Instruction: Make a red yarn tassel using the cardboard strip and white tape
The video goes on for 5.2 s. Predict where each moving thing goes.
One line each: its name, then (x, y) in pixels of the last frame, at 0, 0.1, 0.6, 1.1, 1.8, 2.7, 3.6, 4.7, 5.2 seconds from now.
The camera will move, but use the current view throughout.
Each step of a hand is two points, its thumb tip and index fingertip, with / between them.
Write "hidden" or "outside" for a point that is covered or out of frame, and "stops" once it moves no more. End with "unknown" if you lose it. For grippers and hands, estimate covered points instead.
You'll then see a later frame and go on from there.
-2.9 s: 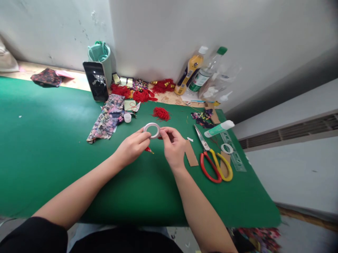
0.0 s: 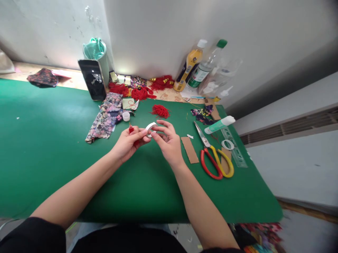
white tape roll: (151, 129) (151, 130) (152, 133) (153, 138) (151, 134) (144, 124) (147, 127) (146, 128) (133, 115)
small red yarn tassel: (133, 134) (133, 134) (134, 134) (134, 134) (140, 139) (137, 143) (142, 147) (133, 135) (117, 121)
left hand: (150, 130)/(133, 138) (150, 131)/(132, 138) (151, 132)/(134, 138) (151, 135)/(134, 139) (156, 139)/(138, 145) (144, 135)/(138, 147) (146, 139)/(142, 149) (150, 132)/(139, 142) (138, 118)/(123, 132)
right hand: (151, 133)/(151, 130) (151, 132)/(151, 131) (163, 129)/(161, 126) (157, 130)/(157, 132) (156, 132)/(155, 130) (155, 140)/(152, 142) (157, 136)/(153, 138) (153, 139)/(149, 139) (203, 119)/(201, 122)

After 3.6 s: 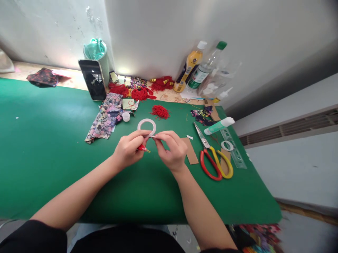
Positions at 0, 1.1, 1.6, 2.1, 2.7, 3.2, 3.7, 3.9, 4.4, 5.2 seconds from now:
white tape roll: (147, 128) (146, 129) (133, 115) (139, 124) (141, 125) (141, 125) (141, 125) (140, 124) (141, 124) (145, 129)
small red yarn tassel: (142, 148) (133, 136) (117, 122) (128, 129) (129, 130) (130, 130) (130, 130) (129, 130) (131, 131) (134, 134)
thin white tape ring: (227, 145) (227, 145) (227, 145) (227, 145) (227, 145) (227, 143) (257, 135) (243, 129) (191, 128) (187, 130)
left hand: (146, 139)/(141, 150) (150, 133)/(138, 142) (138, 119)/(122, 132) (146, 126)/(141, 130) (149, 128)/(142, 131) (148, 128)/(142, 131) (148, 128)/(142, 130) (147, 127)/(142, 130) (147, 129)/(144, 132) (150, 133)/(145, 137)
right hand: (156, 137)/(153, 138) (153, 139)/(148, 139) (202, 120)/(201, 123) (235, 143)/(236, 143) (226, 144)/(228, 145) (229, 143)/(231, 143) (253, 137)/(255, 137) (250, 127)/(254, 134) (194, 126)/(195, 122) (174, 125)/(173, 121)

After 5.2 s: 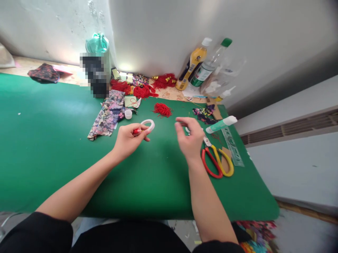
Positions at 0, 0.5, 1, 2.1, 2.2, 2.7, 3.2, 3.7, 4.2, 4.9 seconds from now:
white tape roll: (147, 126) (149, 127) (149, 127) (151, 127) (150, 127) (144, 125) (146, 125) (145, 129) (144, 133) (147, 131)
small red yarn tassel: (136, 131) (138, 133) (140, 133) (142, 132) (141, 132) (138, 128) (137, 129) (132, 128) (143, 135) (148, 136)
short strip of white tape: hidden hidden hidden hidden hidden (153, 131) (154, 131) (151, 136) (160, 124) (158, 121)
left hand: (153, 130)/(147, 135) (155, 132)/(149, 137) (150, 134)/(151, 136) (151, 134)/(151, 135) (149, 133)/(150, 134) (146, 130)/(142, 134) (149, 131)/(141, 135) (153, 134)/(132, 134) (147, 139)/(143, 142) (151, 142)/(147, 143)
right hand: (177, 123)/(175, 119) (156, 133)/(153, 129) (155, 133)/(155, 130) (159, 131)/(159, 132) (160, 131)/(160, 133) (159, 132)/(154, 134) (160, 133)/(156, 135) (156, 139)/(151, 139) (166, 128)/(165, 131) (154, 135)/(161, 127)

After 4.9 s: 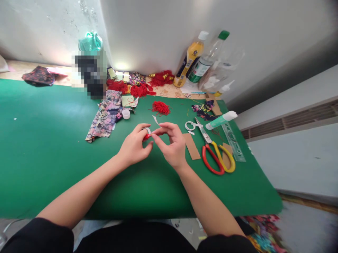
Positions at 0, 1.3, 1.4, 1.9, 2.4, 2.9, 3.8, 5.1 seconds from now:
small red yarn tassel: (147, 136) (148, 131) (147, 132) (151, 136) (155, 138) (153, 136) (150, 136) (152, 138)
short strip of white tape: (156, 121) (160, 127) (161, 125) (164, 121) (166, 120) (164, 124) (151, 133) (153, 135)
left hand: (151, 142)/(146, 144) (155, 130)/(152, 138) (155, 132)/(151, 138) (156, 137)/(153, 144) (159, 135)/(156, 147) (154, 138)/(153, 146) (147, 135)/(148, 139) (152, 138)/(150, 142)
right hand: (152, 135)/(159, 126) (162, 129)/(166, 131) (160, 131)/(166, 130) (159, 130)/(169, 125) (161, 129)/(172, 125) (160, 130)/(171, 127) (153, 135)/(155, 136) (154, 135)/(160, 139)

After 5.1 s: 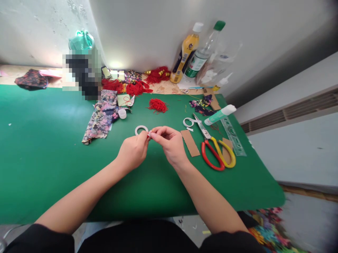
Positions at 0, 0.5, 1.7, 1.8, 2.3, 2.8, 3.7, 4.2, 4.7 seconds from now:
left hand: (149, 137)/(148, 141) (149, 133)/(148, 146) (151, 137)/(148, 132) (152, 140)/(152, 133) (151, 137)/(152, 134) (151, 134)/(151, 134) (152, 132)/(150, 133) stops

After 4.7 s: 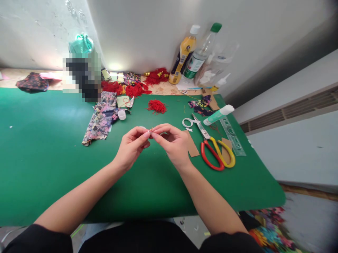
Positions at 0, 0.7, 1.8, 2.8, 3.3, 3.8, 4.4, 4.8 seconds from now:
small red yarn tassel: (149, 136) (151, 136) (147, 138) (148, 143) stops
left hand: (152, 133)/(149, 136) (153, 136)/(153, 138) (148, 135)/(140, 124) (151, 134)/(147, 131) (150, 132)/(149, 134) (152, 134)/(149, 136) stops

